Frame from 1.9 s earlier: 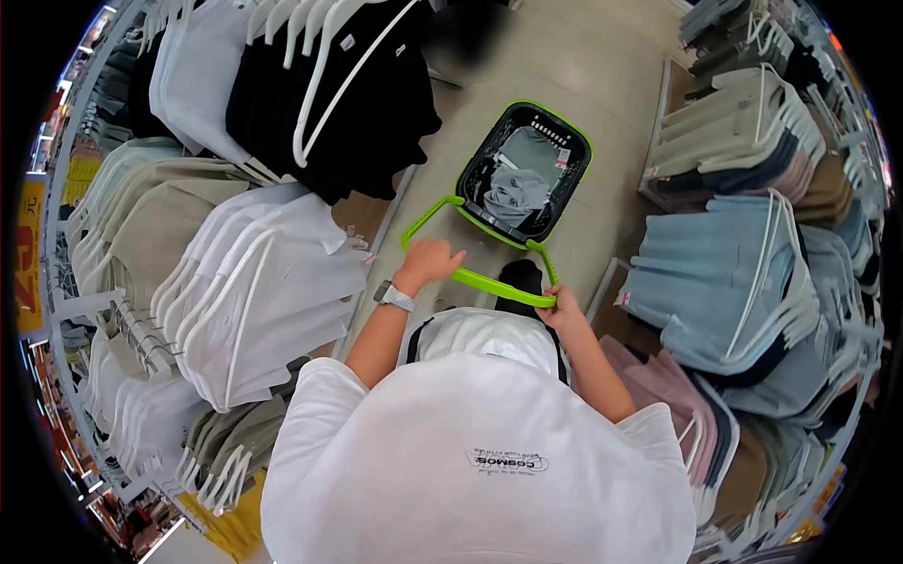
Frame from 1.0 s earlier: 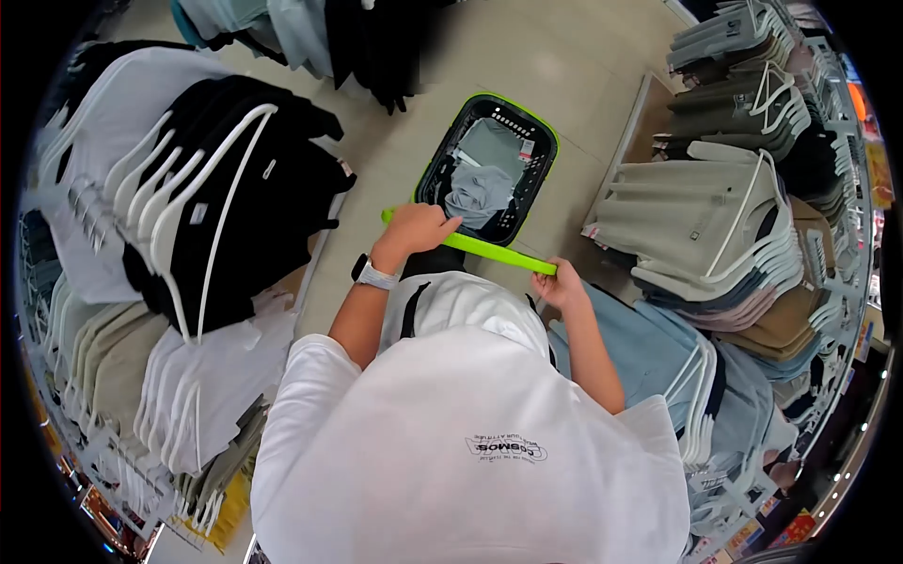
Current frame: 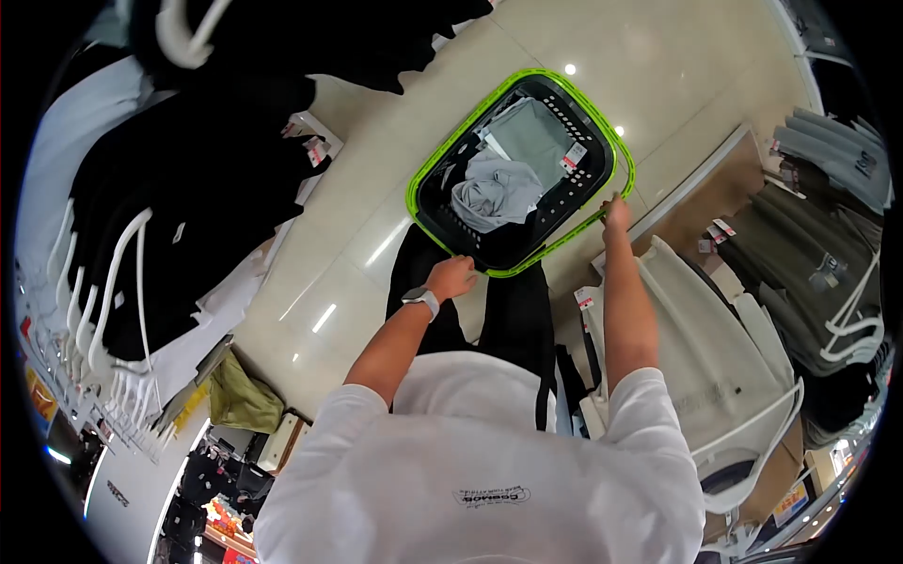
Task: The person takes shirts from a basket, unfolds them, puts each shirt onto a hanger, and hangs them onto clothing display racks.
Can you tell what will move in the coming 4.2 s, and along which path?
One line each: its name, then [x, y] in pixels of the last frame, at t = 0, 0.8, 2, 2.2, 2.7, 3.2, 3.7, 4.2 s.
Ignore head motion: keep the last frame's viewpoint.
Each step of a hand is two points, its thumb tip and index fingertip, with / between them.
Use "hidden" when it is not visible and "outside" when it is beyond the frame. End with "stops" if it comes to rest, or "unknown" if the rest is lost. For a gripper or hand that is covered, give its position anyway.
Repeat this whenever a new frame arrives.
black shopping basket with green rim: [514, 172] [488, 189] stops
light blue-gray T-shirt: [495, 192] [502, 200] [452, 147] [505, 119] [498, 218] [561, 172] [607, 137] [563, 111]
left hand: [476, 276]/[470, 268] [480, 220]/[463, 208] [273, 559]/[277, 556] outside [464, 221]/[516, 200] [644, 399]/[635, 356] [730, 365]/[719, 289] unknown
right hand: [621, 192]/[610, 197] [497, 191]/[496, 192] unknown

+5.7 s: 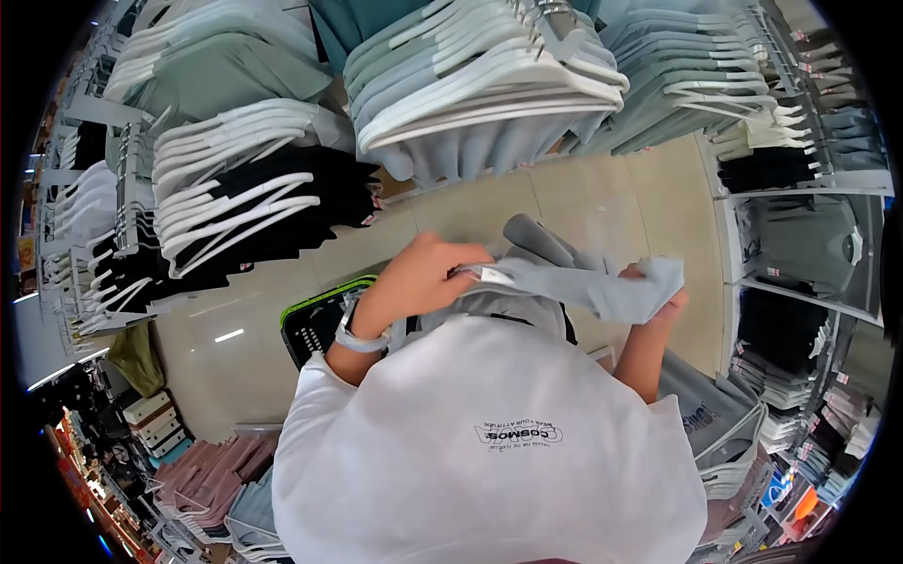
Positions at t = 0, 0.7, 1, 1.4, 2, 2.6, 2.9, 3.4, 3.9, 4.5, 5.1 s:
light blue-gray T-shirt: [571, 282] [521, 221] [523, 217] [530, 219] [544, 205] [552, 172] [527, 162] [511, 168] [522, 145] [533, 156] [530, 195]
left hand: [476, 280]/[485, 270] [487, 218]/[500, 190] [489, 237]/[485, 222] [504, 198]/[497, 226] [542, 224]/[529, 167] [507, 193]/[519, 166] [492, 168]/[492, 160] [395, 188]/[408, 177] [364, 158]/[376, 151] [405, 178]/[418, 176] [457, 231]/[466, 236]
right hand: [670, 283]/[648, 247] [538, 216]/[536, 218] [539, 193]/[520, 202] [552, 251]/[554, 245] [608, 201]/[608, 194] [610, 159]/[612, 141] [602, 154]/[583, 130] [628, 121]/[612, 118] [622, 85]/[619, 96] [633, 99]/[630, 108] [607, 110]/[604, 105]

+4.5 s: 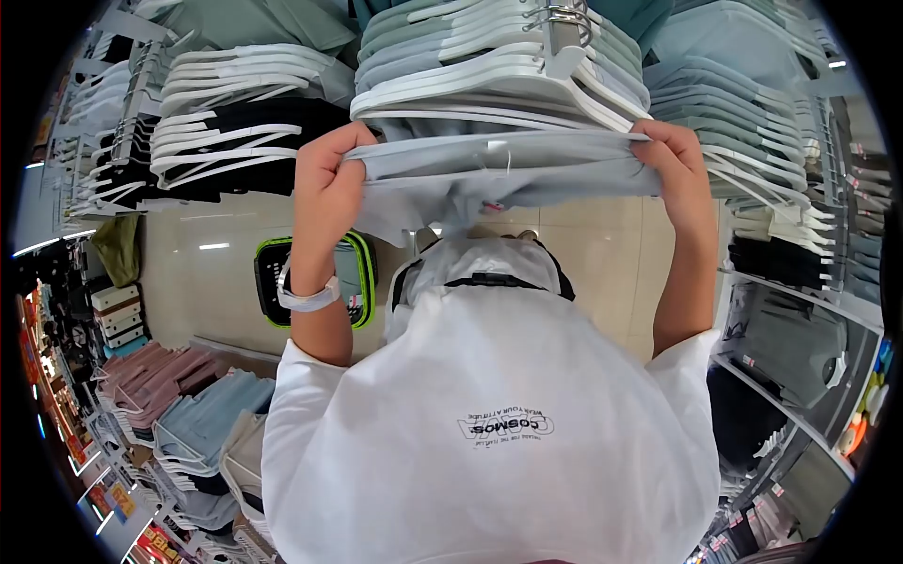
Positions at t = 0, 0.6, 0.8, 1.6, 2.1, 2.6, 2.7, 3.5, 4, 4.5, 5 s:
light blue-gray T-shirt: [494, 176] [482, 216] [441, 232] [388, 220] [423, 204] [488, 207] [494, 207] [483, 201] [445, 219] [472, 223] [518, 205]
white hanger: [522, 87] [522, 87] [519, 81] [651, 80] [629, 292] [621, 234] [609, 228] [556, 177] [479, 147] [451, 197] [442, 199]
left hand: [356, 165]/[370, 166] [393, 231]/[401, 239] [399, 239]/[412, 245] [351, 213]/[356, 206] [403, 214]/[415, 209] [452, 222]/[468, 206] [452, 219]/[467, 206] [482, 213]/[478, 186] [373, 185]/[367, 161] [359, 195]/[350, 176] [385, 191]/[364, 181]
right hand: [638, 146]/[632, 155] [607, 148]/[606, 142] [597, 73]/[603, 61] [738, 88]/[747, 90] [765, 252]/[758, 262] [694, 242]/[709, 230] [664, 238]/[682, 225] [541, 249]/[568, 208] [527, 241]/[532, 210] [657, 194]/[624, 185] [605, 244]/[621, 198]

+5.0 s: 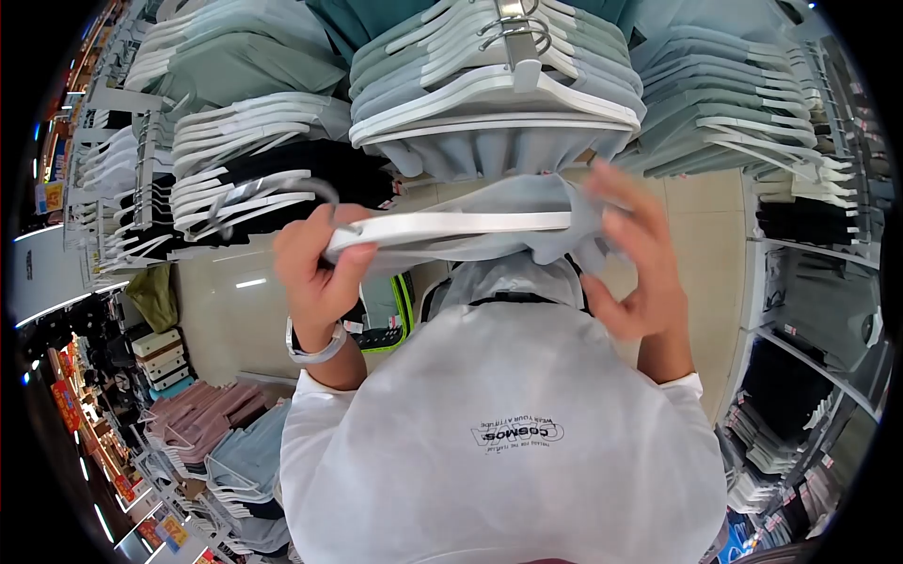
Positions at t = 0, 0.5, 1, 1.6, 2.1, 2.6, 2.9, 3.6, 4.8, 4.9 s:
light blue-gray T-shirt: [508, 226] [499, 230] [507, 215] [633, 231] [686, 234] [495, 125] [465, 127] [489, 141] stops
white hanger: [444, 226] [488, 194] [560, 149] [682, 209] [708, 162] [534, 71] [496, 78] [500, 77] hidden hidden
pair of white hangers: [501, 99] [501, 99] [501, 99] [503, 100] [476, 159] [501, 150] [498, 91] stops
left hand: [381, 234]/[362, 226] [445, 248]/[425, 198] [405, 203]/[375, 207] [431, 125]/[418, 108] [398, 172]/[386, 166] [436, 177]/[411, 181] [414, 155]/[403, 164] [374, 178]/[378, 162] [384, 334]/[385, 331] [383, 331]/[383, 330]
right hand: [599, 250]/[600, 206] [591, 223]/[602, 207] [640, 195]/[651, 188] [730, 261]/[742, 256] [767, 235]/[777, 230] [620, 115]/[625, 107] [578, 114]/[578, 105] [631, 147]/[631, 146] [413, 269]/[419, 272] [394, 281]/[400, 285]

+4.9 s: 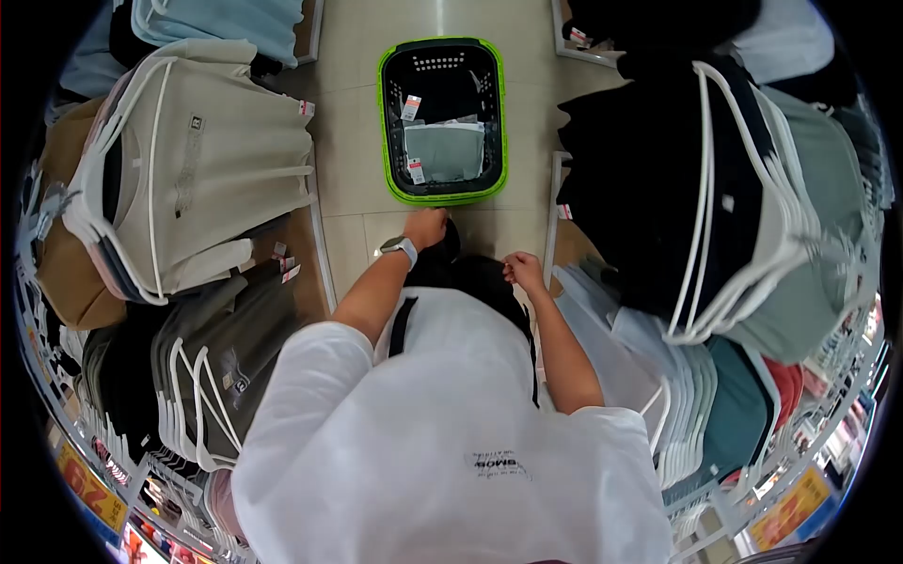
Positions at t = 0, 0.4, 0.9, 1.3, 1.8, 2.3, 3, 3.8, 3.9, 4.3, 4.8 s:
sage green T-shirt: [444, 152] [444, 152] [444, 147] [462, 157] [463, 214] [515, 340] [494, 471] [522, 549] [523, 543] [518, 540] [517, 552]
left hand: [442, 224]/[443, 222] [465, 188]/[454, 189] [461, 173]/[453, 179] [448, 147]/[461, 155] [466, 200]/[481, 192] [522, 375]/[560, 360] [498, 435]/[515, 427] [527, 556]/[530, 548] [527, 540]/[527, 532] [539, 534]/[541, 531] [549, 504]/[555, 504]
right hand: [508, 258]/[503, 263] [466, 173]/[466, 177] [467, 153]/[472, 151] [449, 192]/[447, 194] [519, 231]/[515, 213] [517, 388]/[543, 369] [522, 526]/[523, 524] [535, 559]/[545, 557] [535, 563]/[543, 561] [528, 562]/[532, 555] outside

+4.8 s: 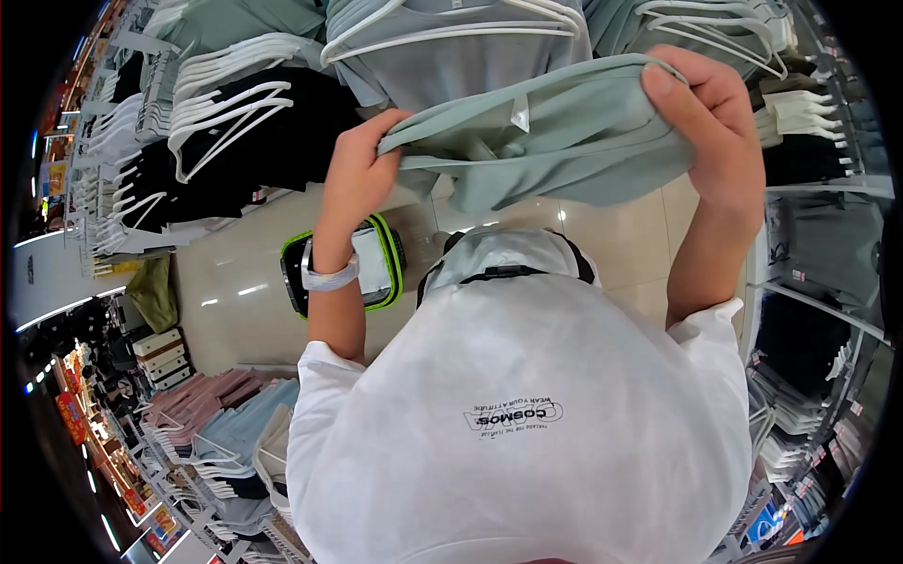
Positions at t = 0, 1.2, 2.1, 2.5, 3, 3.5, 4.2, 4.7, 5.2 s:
sage green T-shirt: [536, 141] [643, 85] [731, 73] [705, 52] [740, 82] [749, 87] [769, 76] [784, 88] [799, 87]
white hanger: hidden hidden [735, 32] [734, 36] [731, 40] [784, 40] [798, 97] [796, 100] [790, 94]
left hand: [397, 144]/[416, 123] outside [701, 65]/[705, 69] [717, 68]/[715, 67] [735, 79]/[731, 82] [741, 77]/[731, 76] [770, 82]/[762, 79] [781, 86]/[779, 85] [797, 95]/[795, 84]
right hand: [654, 77]/[629, 94] [742, 103]/[728, 85] [768, 88]/[767, 92] [763, 28]/[759, 23] [750, 31]/[743, 30] [818, 52]/[816, 49] [837, 99]/[824, 90] [832, 95]/[821, 90] [812, 93]/[805, 89]

